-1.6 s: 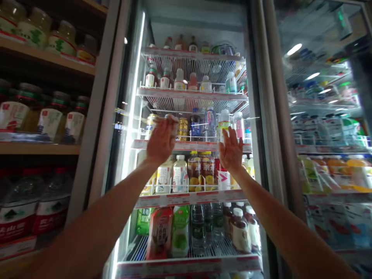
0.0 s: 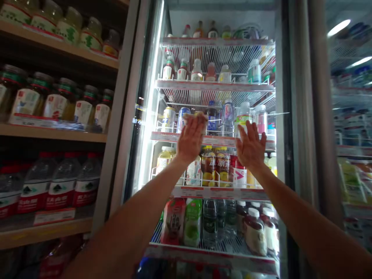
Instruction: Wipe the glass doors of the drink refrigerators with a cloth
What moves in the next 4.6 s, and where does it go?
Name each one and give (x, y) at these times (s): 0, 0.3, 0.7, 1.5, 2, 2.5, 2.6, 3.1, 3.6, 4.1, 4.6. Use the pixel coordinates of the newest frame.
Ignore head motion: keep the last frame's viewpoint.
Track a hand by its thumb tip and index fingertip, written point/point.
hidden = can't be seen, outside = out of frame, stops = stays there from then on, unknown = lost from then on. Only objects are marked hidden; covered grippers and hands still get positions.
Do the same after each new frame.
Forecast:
small beige cloth: (196, 119) (190, 116) (164, 112) (197, 120) (182, 120) (179, 123) (208, 133) (190, 128) (185, 127) (166, 133) (156, 139)
left hand: (201, 135)/(201, 123) (199, 131)/(198, 118) (178, 122)/(172, 111) (205, 134)/(205, 122) (190, 132)/(188, 120) (188, 135)/(185, 123) (212, 149)/(216, 136) (197, 143)/(198, 130) (193, 140)/(191, 127) (179, 143)/(175, 129) (169, 150)/(163, 136)
right hand: (237, 138)/(238, 125) (236, 138)/(238, 126) (236, 138)/(238, 125) (236, 139)/(238, 126) (238, 142)/(240, 129) (236, 145)/(244, 131) (236, 145)/(244, 131) (237, 146)/(244, 132) (238, 147)/(244, 131) (239, 155)/(245, 138) (245, 163)/(247, 147)

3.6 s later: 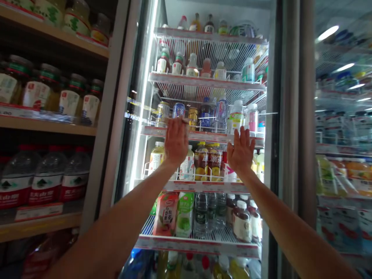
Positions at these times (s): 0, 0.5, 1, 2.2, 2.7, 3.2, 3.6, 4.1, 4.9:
small beige cloth: (178, 122) (159, 127) (148, 134) (153, 160) (153, 171) (148, 184) (138, 205) (137, 220) (160, 199)
left hand: (186, 136)/(184, 123) (172, 138)/(168, 124) (161, 144)/(156, 131) (167, 174)/(162, 159) (166, 187)/(163, 173) (163, 199)/(159, 186) (150, 219)/(147, 207) (144, 236)/(144, 226) (169, 216)/(169, 204)
right hand: (229, 143)/(235, 128) (230, 151)/(235, 135) (234, 158)/(237, 144) (219, 181)/(224, 164) (217, 191)/(220, 174) (217, 205)/(219, 188) (215, 215)/(214, 197) (201, 234)/(198, 214) (219, 230)/(220, 214)

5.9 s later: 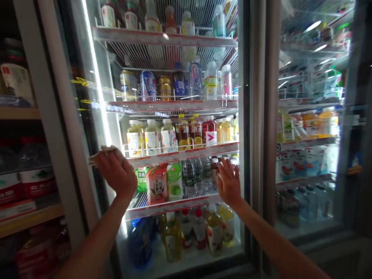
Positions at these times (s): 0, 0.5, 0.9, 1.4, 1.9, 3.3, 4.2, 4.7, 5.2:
small beige cloth: (105, 155) (123, 143) (153, 158) (144, 158) (212, 140) (187, 159) (221, 165) (241, 174) (240, 159)
left hand: (129, 161)/(113, 148) (143, 153)/(128, 140) (167, 172)/(155, 154) (153, 175)/(137, 157) (140, 176)/(127, 160) (169, 176)/(159, 162) (172, 185)/(164, 173) (181, 200)/(179, 187) (179, 188)/(177, 176)
right hand: (218, 176)/(218, 162) (212, 174)/(211, 160) (163, 158)/(163, 144) (150, 164)/(146, 152) (214, 140)/(210, 134) (185, 171)/(180, 158) (217, 175)/(220, 162) (234, 182)/(242, 172) (234, 168)/(241, 155)

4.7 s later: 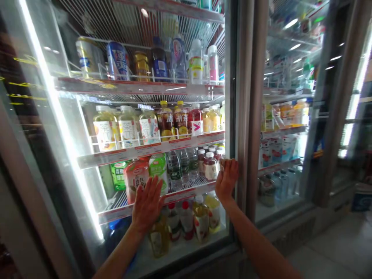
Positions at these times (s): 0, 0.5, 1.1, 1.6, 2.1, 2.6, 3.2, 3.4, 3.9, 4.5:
small beige cloth: (227, 164) (226, 148) (194, 144) (190, 132) (182, 122) (186, 109) (199, 98) (213, 84) (217, 71) (189, 50)
left hand: (165, 195)/(161, 181) (161, 183)/(157, 170) (150, 161)/(138, 145) (152, 156)/(141, 139) (145, 141)/(130, 120) (148, 118)/(135, 95) (143, 121)/(133, 97) (137, 110)/(124, 83) (140, 103)/(126, 75) (127, 72)/(110, 48)
right hand: (220, 172)/(228, 162) (220, 158)/(227, 145) (201, 151)/(198, 138) (194, 142)/(189, 127) (187, 133)/(181, 117) (189, 119)/(184, 104) (200, 107)/(197, 93) (210, 93)/(214, 81) (214, 80)/(217, 66) (189, 63)/(189, 47)

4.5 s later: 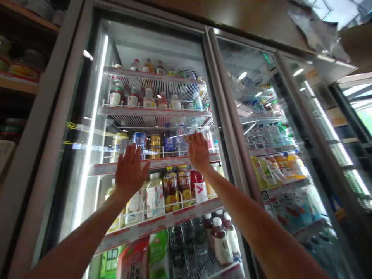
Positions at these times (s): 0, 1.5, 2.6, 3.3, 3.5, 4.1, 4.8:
small beige cloth: (191, 138) (183, 129) (178, 137) (163, 148) (201, 133) (199, 138) (175, 149)
left hand: (148, 162)/(139, 146) (143, 152)/(133, 137) (142, 154)/(134, 139) (136, 166)/(129, 149) (138, 166)/(129, 150) (136, 167)/(127, 151) (147, 174)/(140, 155)
right hand: (192, 146)/(191, 136) (183, 137)/(182, 126) (179, 146)/(175, 134) (167, 157)/(161, 145) (197, 140)/(200, 130) (198, 147)/(199, 136) (177, 158)/(172, 146)

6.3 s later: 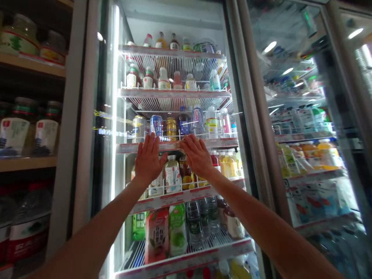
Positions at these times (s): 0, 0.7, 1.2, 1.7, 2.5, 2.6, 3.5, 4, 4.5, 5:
small beige cloth: (183, 144) (194, 142) (175, 132) (140, 124) (193, 137) (170, 131) (200, 139) (188, 140) (175, 146) (161, 150)
left hand: (166, 153)/(159, 136) (198, 152)/(196, 139) (182, 139)/(179, 128) (152, 131)/(145, 119) (196, 149)/(196, 135) (176, 142)/(174, 127) (204, 151)/(205, 137) (191, 150)/(190, 136) (180, 157)/(176, 143) (167, 159)/(162, 145)
right hand: (193, 151)/(186, 139) (210, 146)/(211, 129) (216, 154)/(219, 135) (214, 151)/(216, 137) (214, 151)/(214, 138) (213, 151)/(215, 138) (214, 151)/(215, 138) (213, 151)/(215, 138) (213, 152)/(215, 139) (210, 153)/(216, 139)

